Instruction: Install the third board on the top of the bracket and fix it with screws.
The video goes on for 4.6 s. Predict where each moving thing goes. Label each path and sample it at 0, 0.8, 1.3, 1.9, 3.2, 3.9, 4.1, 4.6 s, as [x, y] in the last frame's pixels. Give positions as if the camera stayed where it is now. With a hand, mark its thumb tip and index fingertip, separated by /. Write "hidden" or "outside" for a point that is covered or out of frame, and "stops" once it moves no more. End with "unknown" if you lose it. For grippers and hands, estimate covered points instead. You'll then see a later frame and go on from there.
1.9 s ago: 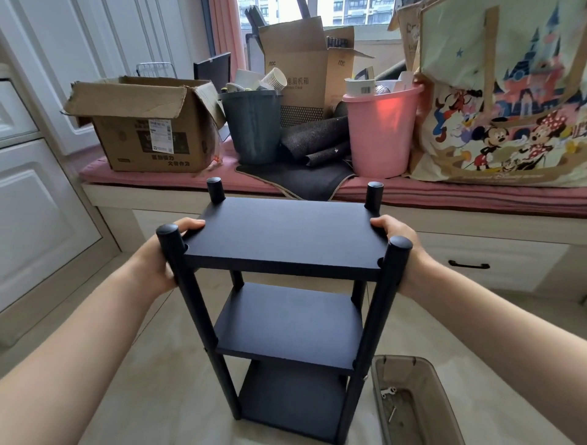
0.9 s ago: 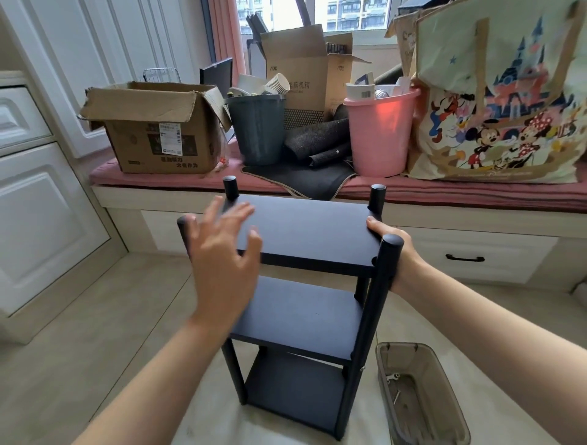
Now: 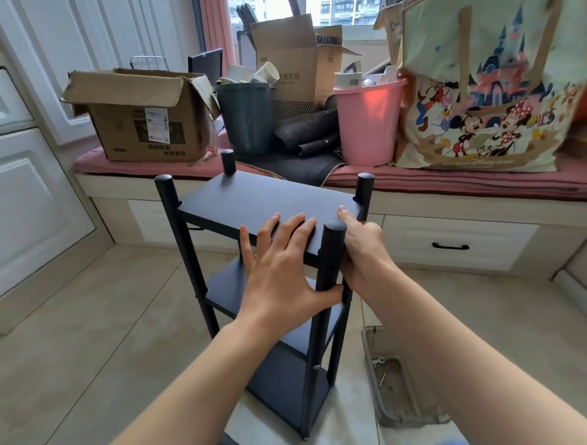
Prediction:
black shelf rack frame: [275, 317] [274, 324] [277, 316] [274, 315] [263, 308] [260, 314] [259, 312] [264, 319]
black shelf board: [271, 211] [267, 209] [266, 206] [265, 207] [263, 207] [254, 210] [252, 206] [265, 207]
left hand: [344, 284]/[312, 216] [314, 288]/[302, 220] [298, 286]/[289, 228] [290, 286]/[288, 228] [316, 225]/[317, 223] [298, 232]/[311, 229] [290, 234]/[301, 235] [287, 239]/[299, 235]
right hand: [337, 209]/[326, 224] [326, 218]/[316, 230] [333, 218]/[324, 226] [335, 211]/[331, 211] [333, 204]/[322, 203] [310, 214]/[303, 220] [297, 217]/[293, 222] [315, 187]/[298, 209]

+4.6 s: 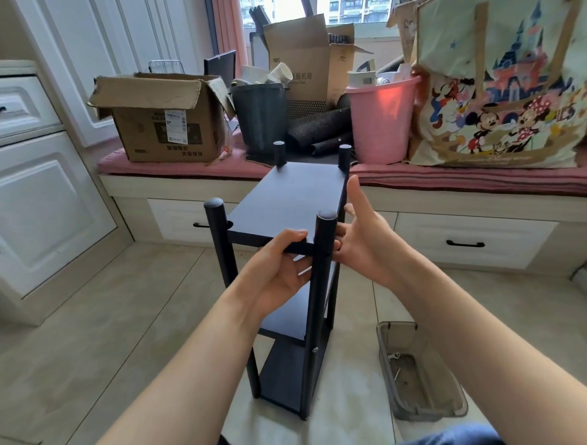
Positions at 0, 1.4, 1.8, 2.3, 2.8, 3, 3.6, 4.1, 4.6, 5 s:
black shelf rack frame: [289, 307] [306, 312] [317, 312] [333, 299] [348, 289] [353, 289] [352, 289] [351, 290] [333, 306] [323, 307]
black shelf board: [289, 202] [298, 209] [304, 207] [313, 205] [327, 212] [332, 215] [329, 215] [329, 215] [315, 208] [310, 204]
translucent gray plastic bin: [419, 372] [419, 372] [419, 372] [419, 372] [419, 372] [419, 372] [419, 372] [399, 374] stops
left hand: [311, 232]/[320, 229] [341, 273]/[326, 231] [351, 271]/[329, 229] [353, 264]/[332, 233] [365, 257]/[343, 235] [368, 257]/[345, 234] [365, 256]/[342, 235] [365, 257]/[344, 236] [361, 267]/[341, 232] [364, 267]/[345, 227]
right hand: [338, 182]/[319, 204] [333, 219]/[326, 221] [354, 218]/[342, 219] [419, 320]/[410, 320] [401, 378]/[398, 382] [395, 383]/[397, 385] [401, 386]/[399, 388] [372, 391]/[380, 395] [378, 330]/[376, 328] [356, 211]/[351, 209]

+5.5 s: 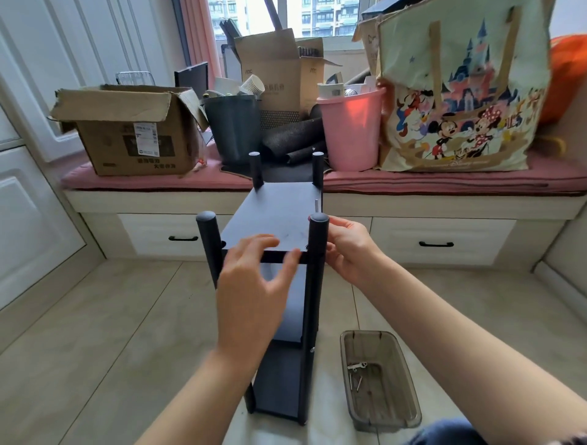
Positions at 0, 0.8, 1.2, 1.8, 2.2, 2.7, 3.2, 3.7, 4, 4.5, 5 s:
black shelf rack frame: [284, 307] [285, 308] [282, 313] [285, 313] [286, 321] [284, 322] stops
silver screw: hidden [342, 194] [319, 188] [343, 226] [337, 274] [334, 270] [332, 267] [327, 263] stops
left hand: [295, 250]/[279, 240] [304, 235]/[304, 237] [305, 235]/[313, 243] [303, 242]/[308, 240] [305, 244]/[308, 248] [304, 247]/[308, 253] [305, 246]/[309, 255] [305, 245]/[313, 255] [304, 245]/[310, 252] stops
right hand: [309, 221]/[307, 222] [342, 206]/[334, 207] [326, 198]/[317, 200] [343, 241]/[345, 237] [336, 290]/[339, 281] [333, 283]/[335, 275] [332, 279]/[335, 272] [323, 269]/[326, 264] [318, 263]/[327, 261] [324, 268]/[332, 264] [324, 269]/[332, 266]

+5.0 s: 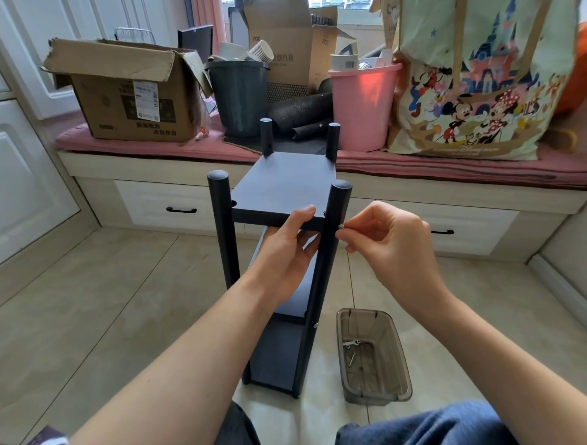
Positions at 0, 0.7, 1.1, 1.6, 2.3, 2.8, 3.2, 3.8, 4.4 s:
right hand: [337, 235]/[346, 232] [335, 231]/[344, 230] [333, 227]/[346, 232] [347, 231]/[347, 229] [344, 227]/[345, 227] [345, 227]/[341, 229] [344, 228]/[340, 231] [338, 225]/[343, 228] [330, 230]/[328, 189]

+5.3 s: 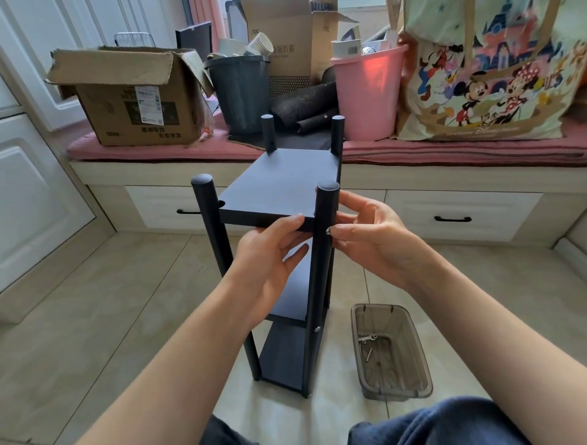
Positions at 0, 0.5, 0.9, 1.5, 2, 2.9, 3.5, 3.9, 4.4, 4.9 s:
black shelf rack frame: [289, 289] [285, 283] [290, 287] [293, 287] [288, 284] [217, 276] [229, 268] [259, 266] [285, 265] [293, 261]
black shelf board: [283, 184] [283, 184] [283, 181] [286, 180] [280, 177] [162, 194] [176, 189] [205, 185] [249, 190] [264, 192]
left hand: [297, 218]/[310, 218] [282, 212]/[272, 222] [341, 228]/[321, 196] [342, 226]/[327, 198] [331, 222]/[320, 190] [202, 206]/[202, 195] [221, 205]/[216, 204] [241, 198]/[239, 194] [255, 203]/[261, 205] [268, 203]/[273, 200]
right hand: [329, 234]/[315, 194] [328, 234]/[314, 194] [333, 227]/[313, 195] [332, 192]/[314, 196] [317, 192]/[306, 199] [199, 188]/[201, 197] [266, 197]/[260, 211] [367, 286]/[364, 289] [370, 345]/[373, 344] [353, 343]/[355, 348]

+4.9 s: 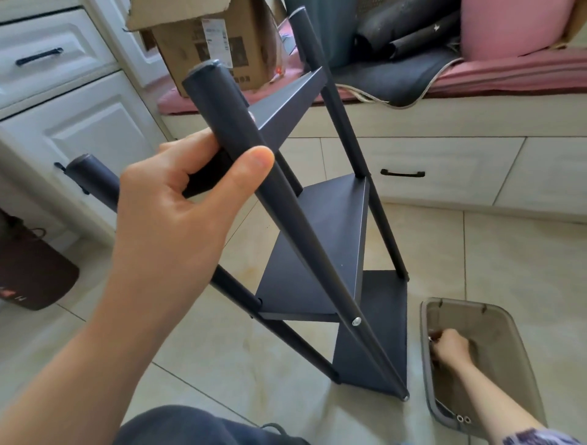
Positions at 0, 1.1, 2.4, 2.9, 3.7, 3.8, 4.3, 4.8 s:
black shelf rack frame: [312, 252] [299, 253] [181, 284] [219, 287] [230, 298] [230, 298] [225, 298] [222, 293]
black shelf board: [261, 119] [247, 116] [117, 243] [157, 287] [171, 302] stops
translucent gray plastic bin: [480, 367] [460, 366] hidden hidden hidden hidden hidden hidden
left hand: [274, 141]/[278, 135] [252, 145]/[256, 138] [94, 284]/[109, 267] [135, 325]/[145, 320] [144, 340]/[158, 333] [141, 341]/[158, 332] [140, 344]/[159, 337] [144, 344]/[161, 337]
right hand: [433, 342]/[435, 348] [441, 331]/[442, 332] [184, 249]/[184, 250] [200, 293]/[186, 297] [166, 285]/[180, 288] [171, 290]/[180, 289] [170, 294]/[178, 291] [166, 294]/[176, 290]

